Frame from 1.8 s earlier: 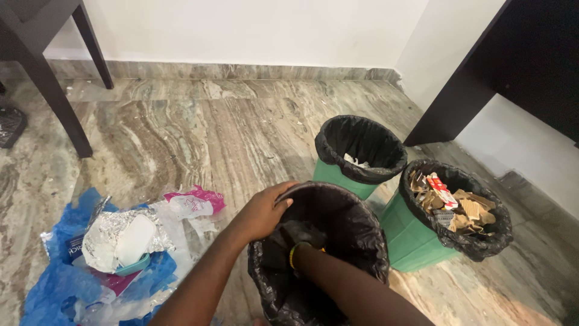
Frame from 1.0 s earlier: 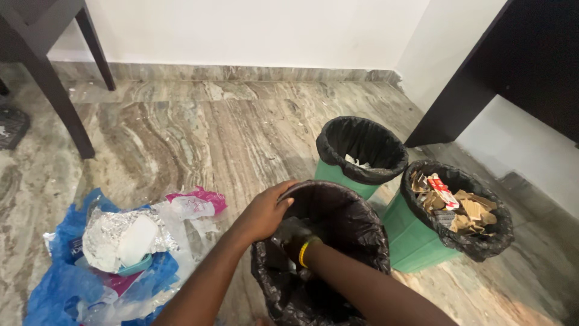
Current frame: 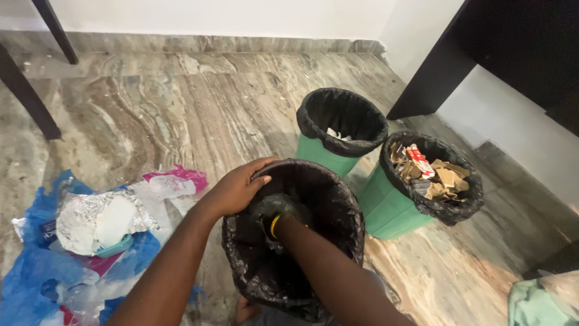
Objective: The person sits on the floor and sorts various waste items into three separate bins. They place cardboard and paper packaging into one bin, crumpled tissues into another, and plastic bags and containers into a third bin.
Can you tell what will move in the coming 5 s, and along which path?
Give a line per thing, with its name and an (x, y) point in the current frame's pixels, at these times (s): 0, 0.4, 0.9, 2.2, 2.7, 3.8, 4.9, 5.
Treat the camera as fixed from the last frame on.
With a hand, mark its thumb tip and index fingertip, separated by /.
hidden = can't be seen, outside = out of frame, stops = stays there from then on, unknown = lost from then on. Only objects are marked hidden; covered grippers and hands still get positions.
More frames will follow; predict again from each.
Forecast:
pink bin with black liner: (293, 235) (271, 232) (256, 204) (248, 182) (248, 182) (277, 209) (257, 184) (257, 184)
white plastic container: (115, 222) (115, 222) (115, 222) (117, 219) (99, 178) (256, 204) (235, 199) (235, 199)
aluminium foil sheet: (92, 222) (92, 222) (92, 222) (92, 222) (92, 222) (92, 222) (92, 222) (75, 229)
crumpled clear plastic: (276, 210) (255, 209) (231, 208) hidden hidden hidden hidden hidden
left hand: (269, 180)/(276, 161) (238, 179)/(240, 159) (203, 171)/(201, 155) (139, 246)/(91, 208) (122, 207)/(70, 159) (217, 181)/(218, 154) (138, 249)/(128, 246) (125, 264)/(125, 257)
right hand: (253, 216)/(248, 207) (244, 225)/(241, 219) (249, 201)/(254, 195) (135, 218)/(142, 209) (129, 179)/(126, 170) (252, 225)/(250, 222) (146, 237)/(131, 233) (142, 244)/(131, 240)

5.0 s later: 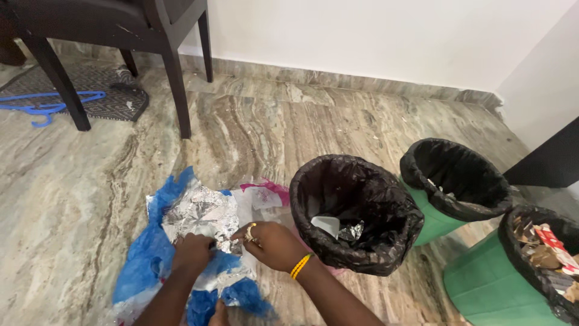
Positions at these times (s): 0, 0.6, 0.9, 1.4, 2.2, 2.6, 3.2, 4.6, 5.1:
pink bin with black liner: (353, 217) (353, 217) (353, 217) (353, 217) (353, 217) (337, 231) (371, 257) (365, 235) (355, 224)
teal plastic container: hidden (246, 228) (221, 247) (226, 246) (319, 193) (358, 189) (342, 243) (328, 244) (340, 243)
aluminium foil sheet: (204, 216) (199, 223) (195, 248) (202, 272) (221, 256) (213, 245) stops
left hand: (213, 253)/(214, 247) (227, 269)/(222, 263) (194, 253)/(197, 260) (200, 235)/(202, 215) (206, 240)/(206, 231) (301, 185)/(296, 180) (313, 219)/(318, 192) (315, 206)/(317, 185) (256, 198)/(255, 186)
right hand: (245, 244)/(236, 238) (238, 234)/(241, 217) (214, 257)/(231, 215) (223, 246)/(231, 214) (346, 194)/(310, 174) (396, 204)/(374, 175) (348, 261)/(339, 219) (347, 244)/(334, 223) (256, 234)/(261, 223)

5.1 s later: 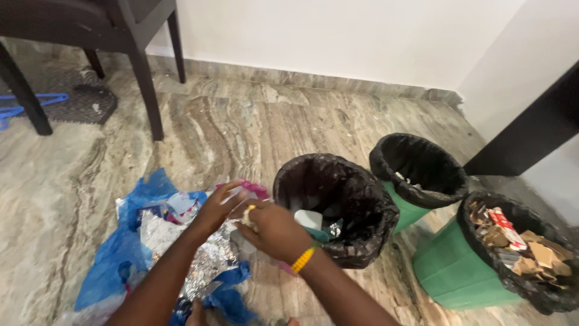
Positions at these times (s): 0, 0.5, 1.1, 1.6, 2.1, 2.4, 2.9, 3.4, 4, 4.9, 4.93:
pink bin with black liner: (333, 213) (333, 213) (333, 213) (333, 213) (333, 213) (333, 213) (333, 213) (340, 226) (365, 267) (325, 221) (325, 221)
aluminium foil sheet: (192, 251) (200, 241) (194, 244) (193, 239) (217, 205) (227, 180) (306, 168) (329, 211) (310, 239) (303, 221) (303, 221)
left hand: (240, 197)/(238, 185) (200, 257)/(193, 246) (186, 273)/(163, 237) (181, 252)/(180, 238) (209, 198)/(208, 182) (226, 179)/(226, 165) (283, 175)/(289, 159) (290, 210)/(291, 185) (309, 233)/(317, 202) (283, 207)/(281, 180) (284, 206)/(281, 182)
right hand: (239, 230)/(244, 220) (214, 262)/(215, 234) (202, 272)/(215, 223) (198, 263)/(203, 203) (230, 188)/(228, 182) (228, 184)/(227, 157) (307, 168)/(302, 152) (330, 212)/(331, 198) (317, 250)/(314, 248) (316, 254)/(309, 237) (316, 255)/(309, 237)

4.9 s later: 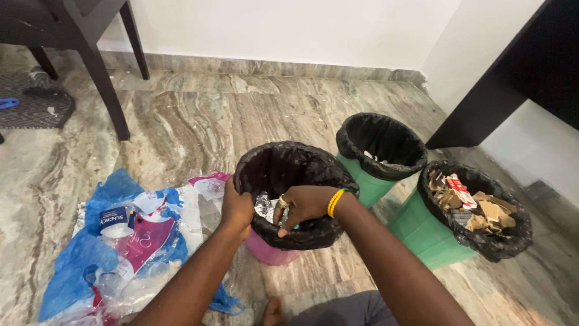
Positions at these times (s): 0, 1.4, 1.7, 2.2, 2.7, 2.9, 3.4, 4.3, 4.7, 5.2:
pink bin with black liner: (291, 203) (296, 201) (296, 201) (296, 201) (293, 201) (302, 204) (326, 228) (324, 219) (294, 202) (296, 203)
clear plastic bottle with blue label: (117, 226) (145, 229) (132, 221) (189, 162) (329, 155) (314, 194) (313, 212) (312, 234) (302, 219) (302, 219)
left hand: (251, 194)/(245, 171) (127, 258)/(132, 251) (115, 240)/(113, 238) (148, 155)/(147, 158) (255, 173)/(245, 162) (259, 186)/(261, 166) (276, 199)/(283, 175) (275, 194)/(278, 171) (262, 182)/(255, 173) (192, 183)/(202, 182)
right hand: (283, 235)/(276, 220) (141, 245)/(152, 235) (134, 238)/(154, 222) (202, 179)/(220, 152) (347, 163)/(364, 148) (321, 203)/(323, 178) (294, 242)/(295, 238) (324, 251)/(315, 228) (303, 192)/(305, 194) (290, 190)/(287, 182)

